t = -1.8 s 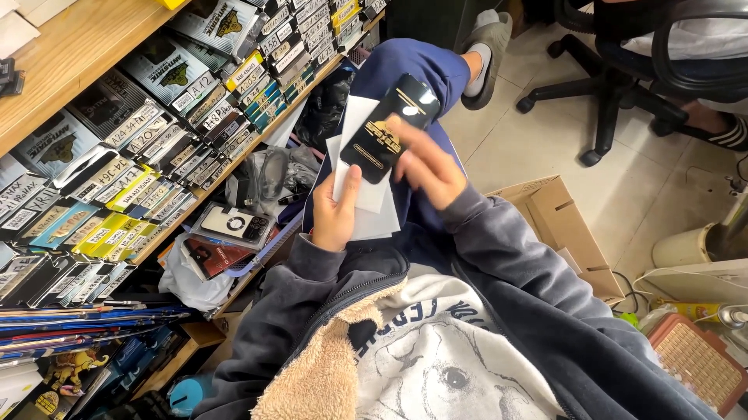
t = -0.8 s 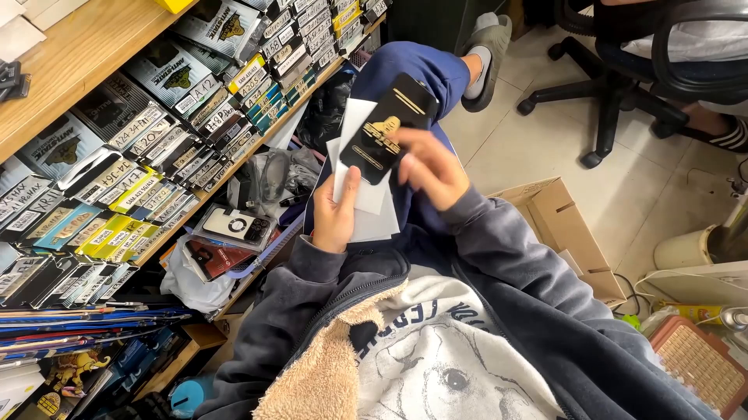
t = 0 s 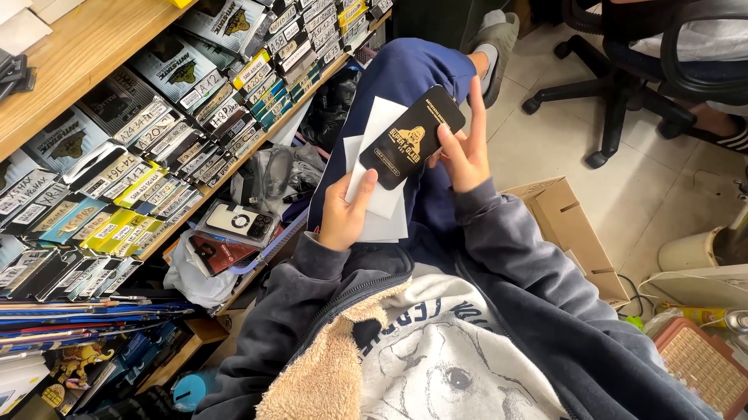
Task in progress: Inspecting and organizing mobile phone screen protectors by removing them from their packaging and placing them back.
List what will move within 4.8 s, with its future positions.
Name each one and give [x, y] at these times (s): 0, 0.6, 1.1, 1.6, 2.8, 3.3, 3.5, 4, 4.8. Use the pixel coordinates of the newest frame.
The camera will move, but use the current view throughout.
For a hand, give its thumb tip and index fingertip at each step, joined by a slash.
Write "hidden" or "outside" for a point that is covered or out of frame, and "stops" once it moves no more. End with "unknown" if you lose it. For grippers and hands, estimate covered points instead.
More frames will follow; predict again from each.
black screen protector with gold print: [411, 136] [409, 164] [463, 104] [450, 114] [396, 196] hidden hidden hidden hidden
white paper sleeve: [378, 163] [391, 202] [399, 204] [400, 205] [395, 202] [484, 131] [566, 133] [547, 261] [568, 267]
stack of white paper sleeves: [381, 222] [357, 174] [371, 165] [371, 165] [364, 167] [378, 185] [380, 185] [385, 183] [390, 182]
left hand: [372, 176]/[362, 202] [372, 176]/[386, 184] [397, 186]/[395, 194] [397, 186]/[394, 198] [383, 178]/[393, 186] [369, 170]/[394, 176] [372, 171]/[394, 181] [385, 179]/[405, 190] [391, 180]/[410, 191]
right hand: [440, 127]/[478, 81] [413, 153]/[417, 145] [496, 103]/[491, 90] [480, 111]/[471, 93] [414, 155]/[405, 146] [513, 98]/[519, 78] [608, 126]/[621, 116] [555, 271]/[558, 269] [522, 266]/[521, 263]

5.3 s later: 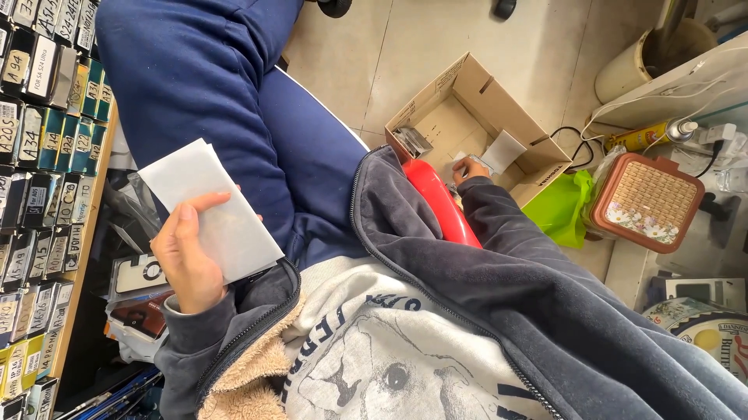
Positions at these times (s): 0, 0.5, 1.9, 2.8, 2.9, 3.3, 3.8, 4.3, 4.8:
stack of white paper sleeves: [214, 211] [215, 212] [222, 214] [194, 216] [191, 214] [198, 199] [195, 196] [238, 256] [246, 253]
black screen protector with gold print: hidden hidden hidden hidden hidden hidden [252, 96] [233, 151] [225, 143]
white paper sleeve: hidden hidden hidden [239, 196] [241, 197] [241, 201] [242, 196] [229, 210] [225, 202]
left hand: [207, 210]/[248, 200] [205, 208]/[247, 196] [214, 210]/[218, 185] [223, 215]/[194, 169] [222, 215]/[195, 168] [242, 210]/[241, 177] [230, 207]/[242, 186] [217, 208]/[246, 202] [210, 202]/[236, 199]
right hand: [456, 174]/[453, 170] [446, 175]/[442, 168] [285, 84]/[274, 80] [251, 100]/[249, 127] [246, 126]/[245, 139] [234, 130]/[238, 137] [276, 64]/[302, 98] [243, 119]/[237, 114] [212, 227]/[166, 210]

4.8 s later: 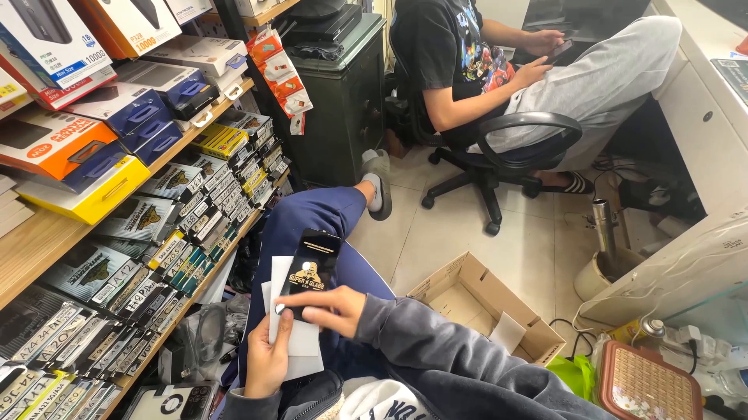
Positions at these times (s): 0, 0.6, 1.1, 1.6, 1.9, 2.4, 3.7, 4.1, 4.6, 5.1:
black screen protector with gold print: [309, 276] [312, 278] [313, 278] [310, 276] [305, 275] [293, 271] [312, 275] stops
left hand: [288, 314]/[300, 318] [292, 314]/[308, 319] [291, 313]/[306, 319] [289, 312]/[304, 317] [285, 311]/[302, 315] [274, 308]/[292, 306] [291, 312]/[307, 319] [286, 312]/[288, 338] [286, 313]/[297, 326] [285, 312]/[297, 325]
right hand: [306, 314]/[280, 301] [312, 292]/[290, 280] [312, 293]/[291, 283] [311, 295]/[286, 287] [320, 273]/[304, 248] [315, 289]/[291, 278] [331, 261]/[328, 224] [309, 301]/[284, 296] [309, 310]/[283, 304] [311, 310]/[285, 304]

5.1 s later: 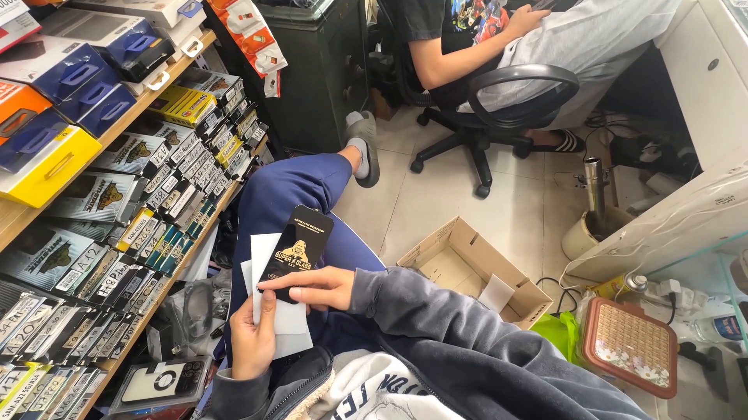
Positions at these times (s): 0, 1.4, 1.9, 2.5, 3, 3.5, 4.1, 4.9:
black screen protector with gold print: [296, 254] [292, 253] [288, 252] [285, 249] [282, 249] [286, 249] [298, 253] [295, 253]
left hand: [268, 293]/[282, 305] [266, 292]/[277, 315] [262, 292]/[267, 318] [257, 290]/[274, 301] [255, 290]/[272, 293] [260, 290]/[265, 318] [269, 291]/[281, 307] [268, 291]/[278, 315]
right hand: [293, 293]/[265, 288] [295, 274]/[269, 255] [294, 289]/[265, 275] [295, 290]/[267, 283] [295, 295]/[266, 288] [294, 286]/[266, 271] [297, 279]/[273, 264] [295, 281]/[271, 260]

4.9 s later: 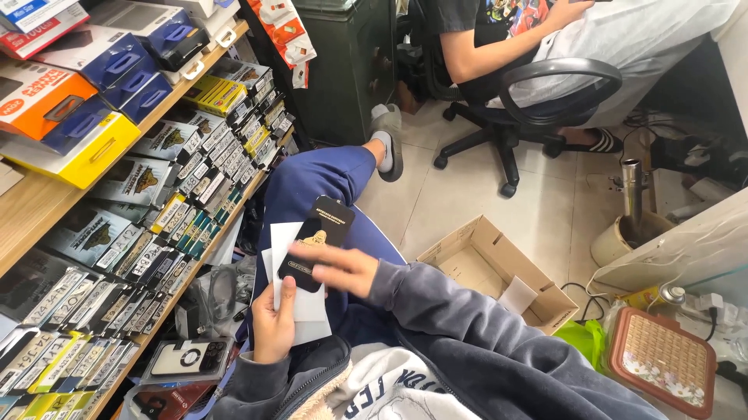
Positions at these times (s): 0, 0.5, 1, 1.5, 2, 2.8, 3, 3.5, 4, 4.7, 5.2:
right hand: [317, 272]/[293, 250] [314, 286]/[288, 269] [315, 285]/[288, 272] [314, 288]/[288, 273] [316, 279]/[289, 264] [318, 254]/[299, 244] [335, 236]/[328, 197] [333, 234]/[320, 200] [314, 270]/[291, 253] [337, 233]/[332, 197] [335, 233]/[335, 191]

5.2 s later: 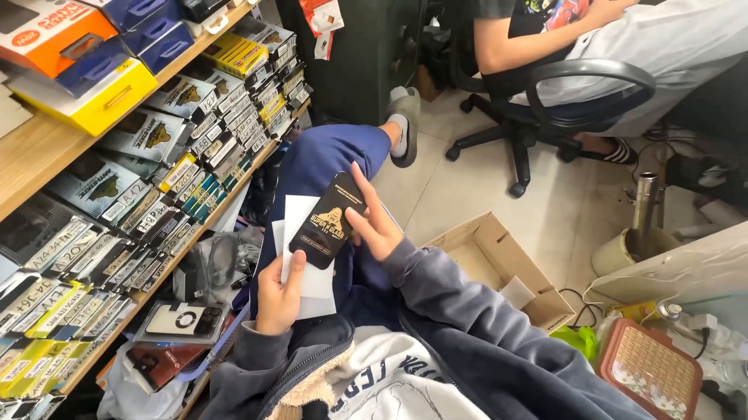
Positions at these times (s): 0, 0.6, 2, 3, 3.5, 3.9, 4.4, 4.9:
stack of white paper sleeves: [313, 302] [308, 293] [283, 250] [299, 241] [303, 241] [293, 244] [302, 259] [308, 263]
black screen protector with gold print: [331, 220] [309, 207] [343, 219] [374, 178] [343, 209] [326, 231] hidden hidden
white paper sleeve: [306, 257] [292, 247] [316, 264] [329, 274] [333, 271] [326, 270] [336, 240] [491, 215]
left hand: [309, 249]/[315, 278] [283, 239]/[296, 263] [307, 251]/[317, 262] [323, 259]/[327, 265] [322, 258]/[329, 262] [317, 255]/[324, 269] [323, 259]/[329, 251] [313, 255]/[328, 256]
right hand: [350, 212]/[354, 169] [328, 244]/[302, 226] [348, 218]/[344, 213] [382, 186]/[380, 172] [343, 212]/[339, 201] [340, 232]/[332, 201] [343, 225]/[342, 194] [507, 207]/[513, 211]

